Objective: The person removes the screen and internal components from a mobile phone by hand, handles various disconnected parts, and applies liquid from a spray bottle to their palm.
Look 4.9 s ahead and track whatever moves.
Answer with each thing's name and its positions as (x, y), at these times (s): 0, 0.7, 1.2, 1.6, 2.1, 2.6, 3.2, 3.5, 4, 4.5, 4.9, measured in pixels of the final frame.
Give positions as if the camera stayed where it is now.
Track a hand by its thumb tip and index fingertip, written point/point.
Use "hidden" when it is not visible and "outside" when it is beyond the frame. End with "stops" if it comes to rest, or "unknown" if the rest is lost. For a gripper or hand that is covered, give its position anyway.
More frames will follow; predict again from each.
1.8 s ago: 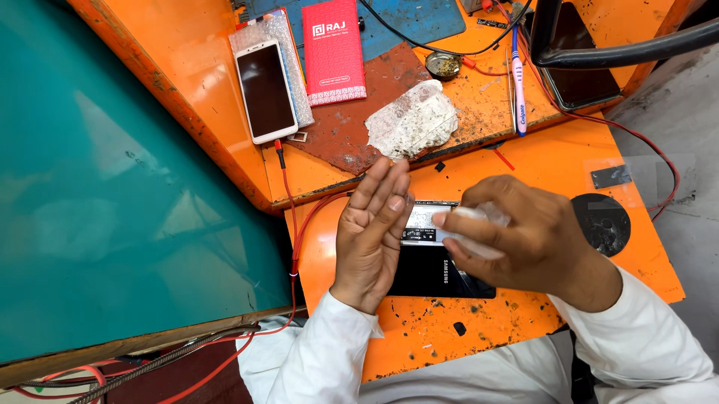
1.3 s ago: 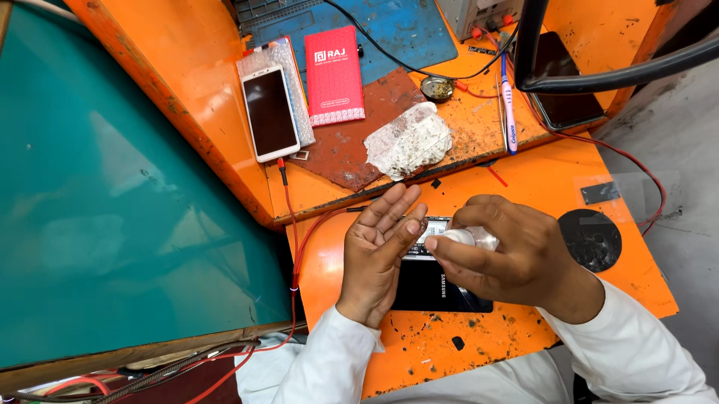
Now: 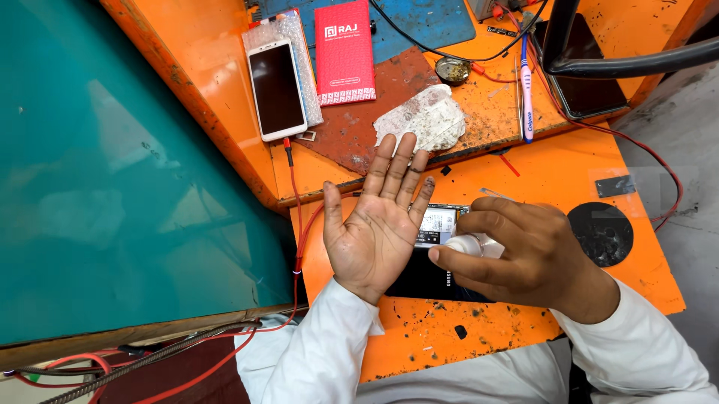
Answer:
clear plastic spray bottle: (481, 246) (484, 240) (500, 213) (501, 228) (499, 235) (500, 239) (497, 253) (501, 258) (495, 266) (510, 259) (507, 254)
left hand: (327, 180)/(393, 138) (335, 189)/(387, 190) (329, 187)/(393, 146) (418, 219)/(410, 188) (423, 228)/(415, 189) (426, 226)/(413, 178) (424, 227)/(421, 185) (419, 224)/(413, 188) (434, 227)/(425, 182) (423, 222)/(417, 193) (417, 215)/(408, 194)
right hand: (449, 263)/(434, 254) (450, 255)/(437, 248) (466, 216)/(463, 194) (457, 235)/(464, 220) (454, 243)/(466, 229) (455, 250)/(471, 234) (452, 260)/(473, 238) (453, 263)/(472, 242) (452, 272)/(461, 249) (463, 267)/(479, 241) (458, 265)/(476, 242)

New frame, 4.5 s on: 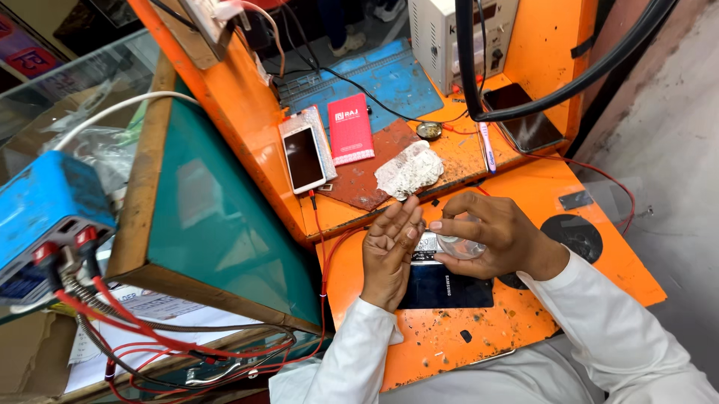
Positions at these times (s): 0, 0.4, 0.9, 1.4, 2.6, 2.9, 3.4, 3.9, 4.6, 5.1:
clear plastic spray bottle: (463, 237) (456, 229) (445, 215) (451, 205) (435, 236) (432, 231) (450, 226) (449, 224) (443, 222) (400, 131)
left hand: (410, 233)/(402, 212) (406, 231)/(398, 217) (391, 228)/(384, 211) (397, 232)/(383, 215) (444, 283)/(420, 205) (458, 276)/(401, 196) (463, 247)/(461, 197) (459, 237)/(468, 195) (453, 236)/(463, 197) (397, 126)/(347, 90)
right hand: (437, 254)/(433, 223) (433, 253)/(431, 223) (434, 249)/(437, 220) (438, 248)/(442, 217) (479, 240)/(449, 177) (561, 138)/(469, 127) (564, 143)/(486, 122) (562, 147)/(484, 127) (549, 152)/(477, 136) (553, 151)/(485, 133)

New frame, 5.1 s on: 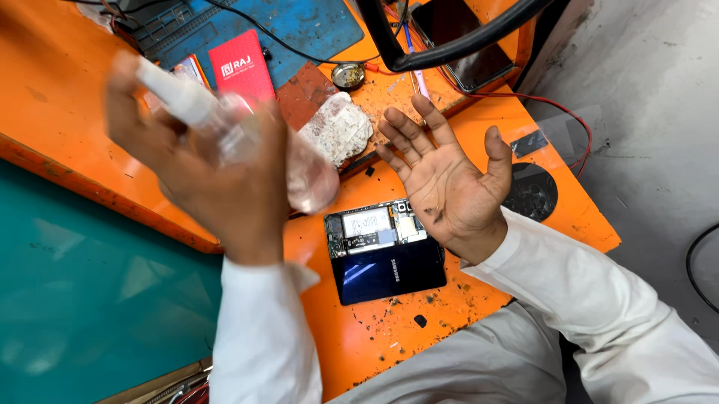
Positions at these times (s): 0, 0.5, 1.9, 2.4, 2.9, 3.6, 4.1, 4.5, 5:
clear plastic spray bottle: (256, 146) (272, 50) (259, 78) (259, 78) (259, 78) (259, 78) (259, 78) (259, 78) hidden
left hand: (271, 118)/(152, 82) (328, 88)/(227, 48) (495, 300)/(421, 198) (493, 312)/(422, 203) (495, 296)/(419, 191) (419, 234)/(412, 219) (415, 230)/(404, 225) (365, 289)/(351, 264) (413, 343)/(372, 298)
right hand: (497, 129)/(410, 100) (510, 117)/(413, 93) (505, 163)/(453, 89) (518, 157)/(465, 87) (506, 155)/(439, 94) (536, 145)/(414, 91) (496, 166)/(404, 104) (487, 164)/(411, 107) (472, 169)/(396, 129)

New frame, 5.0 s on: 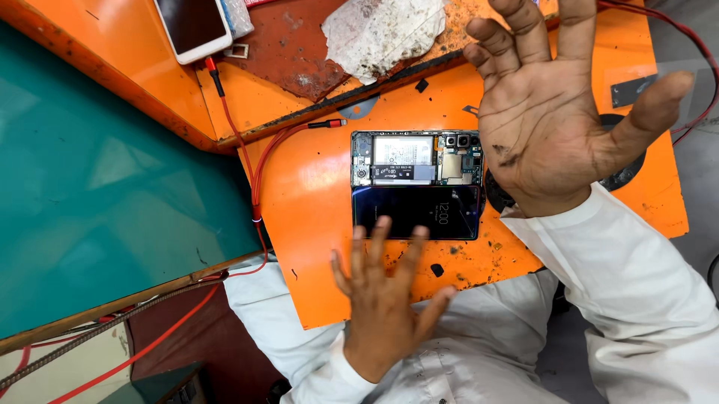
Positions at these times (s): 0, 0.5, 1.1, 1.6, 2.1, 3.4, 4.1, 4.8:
opened phone body with exposed battery: (417, 158) (417, 158) (417, 158) (420, 158) (386, 194) (379, 190) stops
black phone screen panel: (417, 212) (417, 212) (417, 212) (424, 214) (430, 230) (421, 211) (420, 206) (426, 204)
left hand: (448, 287)/(416, 231) (422, 294)/(413, 254) (432, 241)/(472, 151) (418, 184)/(392, 127) (390, 213)/(333, 203) (426, 279)/(396, 195) (434, 284)/(392, 198) (431, 267)/(382, 188)
right hand: (672, 103)/(551, 6) (592, 148)/(474, 86) (538, 216)/(547, 70) (419, 271)/(420, 225) (432, 276)/(415, 255) (455, 285)/(482, 206) (456, 232)/(450, 185) (431, 239)/(429, 199)

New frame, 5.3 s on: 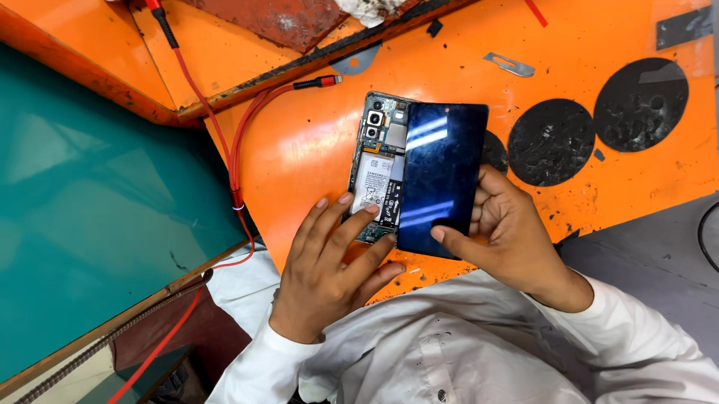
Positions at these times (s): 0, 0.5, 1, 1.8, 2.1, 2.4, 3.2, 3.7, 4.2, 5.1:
opened phone body with exposed battery: (379, 168) (377, 169) (380, 177) (378, 178) (378, 179) (374, 182) (372, 182) (379, 180) (384, 181) (386, 189)
black phone screen panel: (442, 180) (442, 184) (442, 192) (440, 196) (440, 195) (435, 198) (430, 191) (437, 188) (427, 196) (392, 185)
left hand: (401, 269)/(384, 243) (408, 270)/(379, 247) (406, 266)/(388, 240) (377, 192)/(335, 176) (380, 192)/(338, 170) (384, 194)/(328, 156) (384, 197)/(340, 164) (392, 254)/(388, 174) (414, 268)/(403, 222) (375, 254)/(366, 225)
right hand: (443, 229)/(442, 183) (455, 225)/(446, 169) (446, 224)/(437, 177) (443, 230)/(434, 184) (442, 227)/(433, 188) (442, 231)/(431, 192) (436, 237)/(427, 189) (440, 226)/(431, 179) (463, 266)/(438, 215) (408, 258)/(404, 229)

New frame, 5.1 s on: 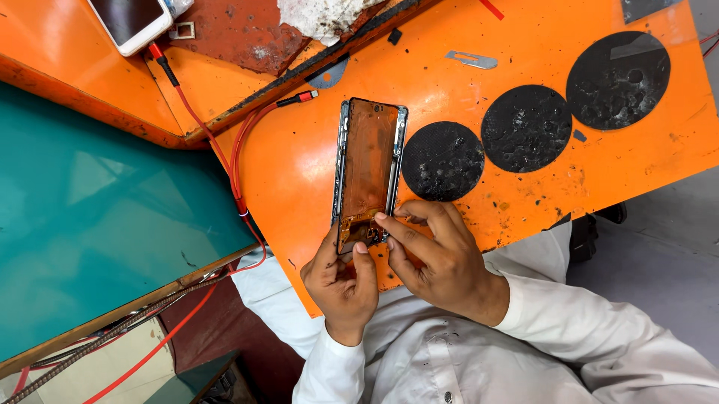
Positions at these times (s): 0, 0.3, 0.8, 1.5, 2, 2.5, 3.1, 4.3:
opened phone body with exposed battery: (366, 180) (366, 180) (366, 180) (365, 179) (365, 178) (364, 178) (357, 173) (356, 168)
black phone screen panel: (370, 175) (370, 176) (368, 176) (367, 175) (367, 173) (367, 173) (418, 185) (420, 177)
left hand: (360, 240)/(350, 214) (359, 240)/(350, 214) (357, 240)/(349, 216) (355, 240)/(348, 215) (355, 240)/(346, 215) (355, 239)/(348, 215) (437, 265)/(408, 226) (367, 214)/(313, 175)
right hand: (391, 242)/(381, 214) (388, 244)/(382, 213) (385, 245)/(378, 215) (392, 252)/(374, 230) (396, 245)/(386, 227) (395, 243)/(384, 225) (444, 213)/(425, 158) (427, 198)/(424, 151)

